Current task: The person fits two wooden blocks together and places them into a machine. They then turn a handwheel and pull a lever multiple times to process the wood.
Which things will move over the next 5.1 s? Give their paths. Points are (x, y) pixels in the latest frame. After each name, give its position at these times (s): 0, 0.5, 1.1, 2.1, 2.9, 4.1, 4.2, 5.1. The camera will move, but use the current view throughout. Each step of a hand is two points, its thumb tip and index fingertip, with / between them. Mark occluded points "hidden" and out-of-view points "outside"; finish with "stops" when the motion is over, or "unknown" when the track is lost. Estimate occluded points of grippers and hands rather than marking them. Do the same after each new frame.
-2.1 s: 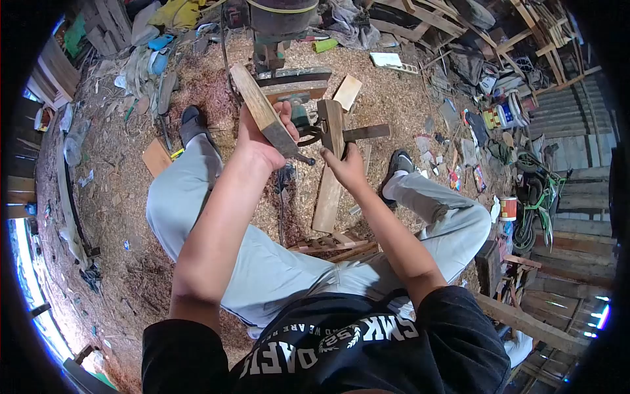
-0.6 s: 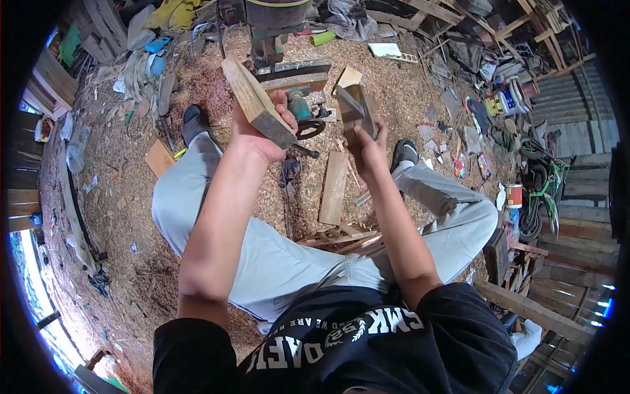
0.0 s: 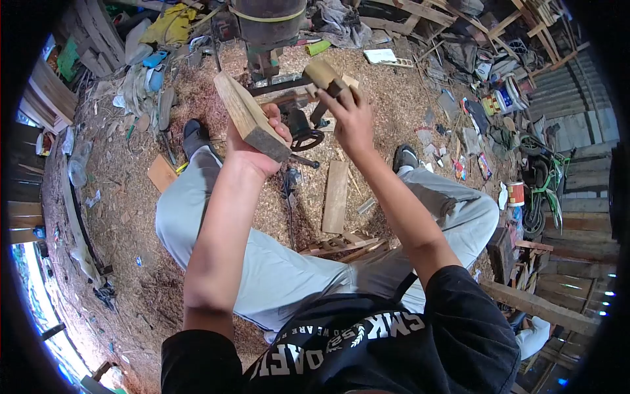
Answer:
light wooden block with slot: (249, 116) (249, 117) (251, 117) (273, 110) (319, 108) (354, 62) (351, 60) (373, 81)
wooden marking gauge with crossbar: (327, 83) (323, 79) (322, 76) (306, 93) (421, 28) (419, 48) (415, 51) (445, 72)
left hand: (237, 104)/(265, 106) (237, 106)/(265, 107) (236, 105)/(269, 108) (269, 103)/(287, 103) (311, 97)/(334, 109) (353, 56)/(350, 60) (352, 55)/(346, 57) (364, 63)/(378, 77)
right hand: (343, 112)/(321, 93) (338, 111)/(318, 86) (333, 110)/(317, 86) (334, 115)/(316, 94) (443, 46)/(425, 37) (433, 56)/(409, 53) (428, 57)/(399, 54) (459, 57)/(427, 46)

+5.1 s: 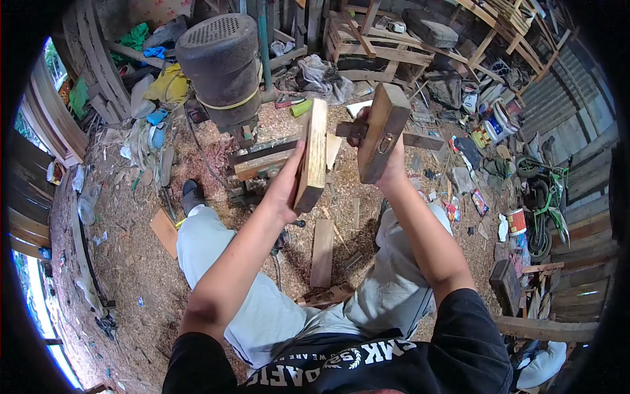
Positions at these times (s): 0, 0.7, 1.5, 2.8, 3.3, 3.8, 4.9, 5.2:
light wooden block with slot: (313, 156) (332, 186) (316, 191) (305, 180) (302, 182) (300, 163) (297, 142) (307, 154)
wooden marking gauge with crossbar: (383, 133) (378, 157) (340, 191) (326, 172) (326, 180) (332, 192) (333, 163) (342, 154)
left hand: (301, 141)/(320, 150) (322, 163)/(344, 175) (315, 164)/(336, 175) (298, 155)/(321, 158) (294, 159)/(312, 163) (305, 160)/(287, 150) (285, 154)/(311, 145) (293, 154)/(320, 149)
right hand: (395, 113)/(364, 109) (390, 144)/(369, 125) (339, 171)/(355, 151) (325, 194)/(322, 143) (322, 164)/(316, 158) (326, 148)/(319, 149) (315, 184)/(343, 143) (330, 169)/(355, 135)

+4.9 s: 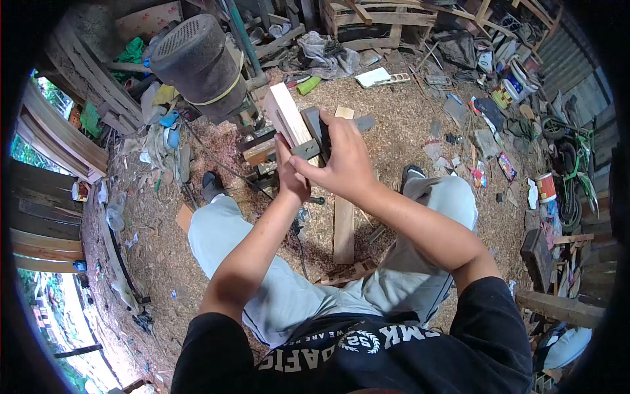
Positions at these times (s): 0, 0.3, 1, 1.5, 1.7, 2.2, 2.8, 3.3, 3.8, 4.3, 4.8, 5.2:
light wooden block with slot: (287, 120) (300, 131) (292, 125) (299, 134) (301, 137) (312, 141) (317, 144) (318, 146) (320, 150) (329, 153) (335, 154) (335, 153)
wooden marking gauge with crossbar: (316, 136) (326, 125) (344, 141) (342, 149) (343, 151) (354, 162) (359, 167) (359, 168) (359, 172) (367, 171) (371, 170) (372, 169)
left hand: (276, 134)/(303, 121) (284, 133)/(314, 124) (276, 123)/(302, 119) (282, 129)/(299, 129) (286, 133)/(296, 135) (299, 137)/(315, 137) (308, 138)/(324, 138) (309, 140)/(324, 140) (314, 143)/(327, 142) (325, 146)/(339, 147) (333, 141)/(345, 147) (333, 147)/(345, 146)
right hand: (300, 160)/(325, 113) (314, 143)/(339, 103) (347, 99)/(340, 126) (333, 107)/(331, 126) (330, 111)/(328, 127) (328, 122)/(338, 135) (330, 131)/(344, 136) (329, 132)/(347, 143) (330, 138)/(346, 139) (335, 139)/(357, 139) (341, 138)/(364, 142) (344, 138)/(363, 143)

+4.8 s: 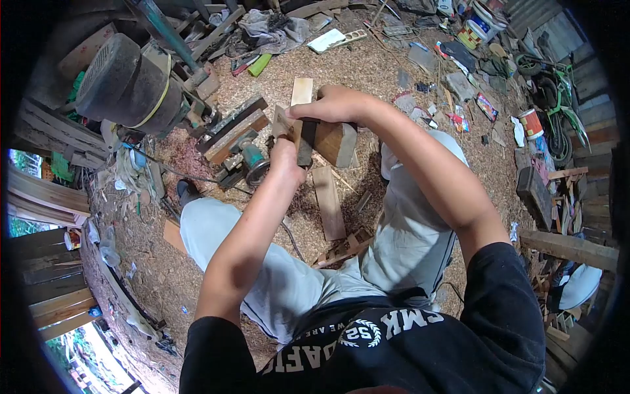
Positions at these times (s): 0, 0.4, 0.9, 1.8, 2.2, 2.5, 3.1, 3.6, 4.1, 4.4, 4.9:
light wooden block with slot: (292, 133) (294, 132) (295, 135) (278, 145) (268, 142) (280, 150) (244, 155) (235, 159) (235, 167) stops
wooden marking gauge with crossbar: (335, 142) (336, 141) (334, 143) (314, 131) (297, 130) (314, 146) (320, 158) (319, 184) (319, 182) (329, 175) (331, 176)
left hand: (288, 120)/(302, 123) (290, 125)/(303, 120) (293, 126)/(303, 124) (267, 134)/(280, 143) (254, 138)/(281, 137) (265, 144)/(287, 141) (229, 151)/(246, 145) (214, 157)/(233, 154) (220, 157)/(231, 164) stops
right hand: (291, 116)/(322, 113) (293, 115)/(320, 114) (290, 119)/(318, 113) (287, 105)/(303, 110) (291, 99)/(298, 111) (311, 115)/(301, 132) (311, 165)/(328, 149) (322, 201)/(335, 176) (324, 203)/(334, 167) (336, 190)/(342, 171) (341, 181)/(338, 184)

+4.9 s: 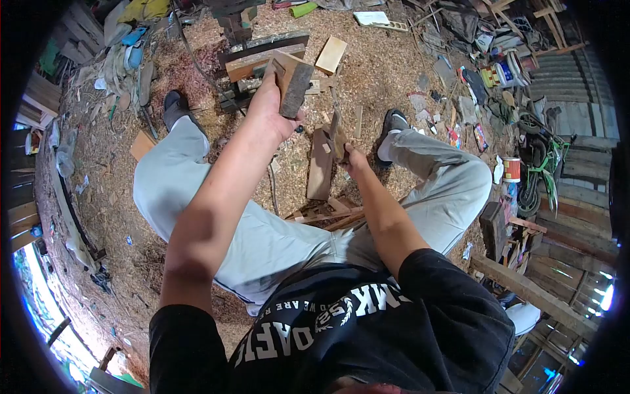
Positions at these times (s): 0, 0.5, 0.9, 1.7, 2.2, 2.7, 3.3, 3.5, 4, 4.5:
light wooden block with slot: (290, 82) (287, 86) (295, 89) (305, 83) (317, 67) (311, 51) (324, 27) (334, 36) (328, 41) (329, 42)
wooden marking gauge with crossbar: (337, 136) (333, 140) (324, 146) (336, 132) (455, 18) outside outside outside (378, 2) (373, 22)
left hand: (277, 68)/(290, 77) (273, 75)/(290, 83) (284, 78)/(299, 87) (290, 68)/(308, 81) (305, 51)/(321, 70) (299, 39)/(317, 53) (305, 17)/(329, 27) (316, 22)/(343, 38) (312, 23)/(336, 40) (314, 22)/(338, 35)
right hand: (345, 144)/(340, 146) (340, 148)/(338, 148) (339, 149)/(338, 152) (342, 139)/(337, 141) (464, 33)/(449, 20) (473, 4)/outside (411, 12)/outside (402, 21)/outside (388, 32)/(398, 8) (376, 37)/(381, 12)

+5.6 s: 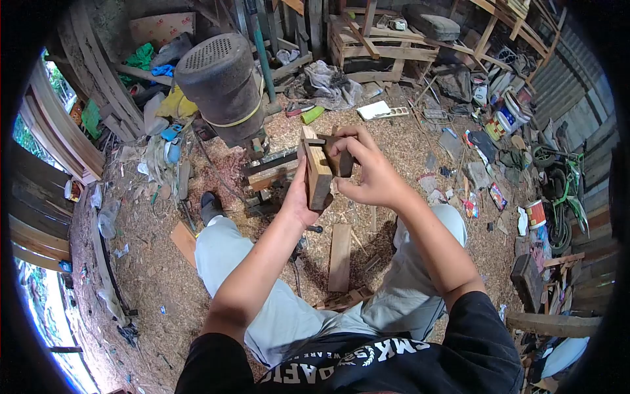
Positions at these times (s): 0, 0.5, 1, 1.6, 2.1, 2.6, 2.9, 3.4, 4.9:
light wooden block with slot: (316, 167) (316, 173) (317, 178) (319, 182) (316, 196) (315, 199) (312, 199) stops
wooden marking gauge with crossbar: (339, 156) (333, 160) (334, 164) (336, 168) (332, 180) (331, 180) stops
left hand: (304, 154)/(329, 152) (305, 159)/(328, 157) (308, 165)/(328, 164) (313, 169)/(334, 167) (321, 187)/(332, 194) (313, 190)/(321, 202) (307, 187)/(319, 201) (307, 188)/(318, 202) (300, 180)/(317, 195)
right hand: (343, 180)/(338, 154) (337, 187)/(331, 160) (353, 153)/(349, 123) (352, 157)/(359, 143) (341, 168)/(359, 161) (336, 171)/(353, 172) (334, 171)/(351, 173) (331, 171)/(349, 171) (335, 167)/(351, 166)

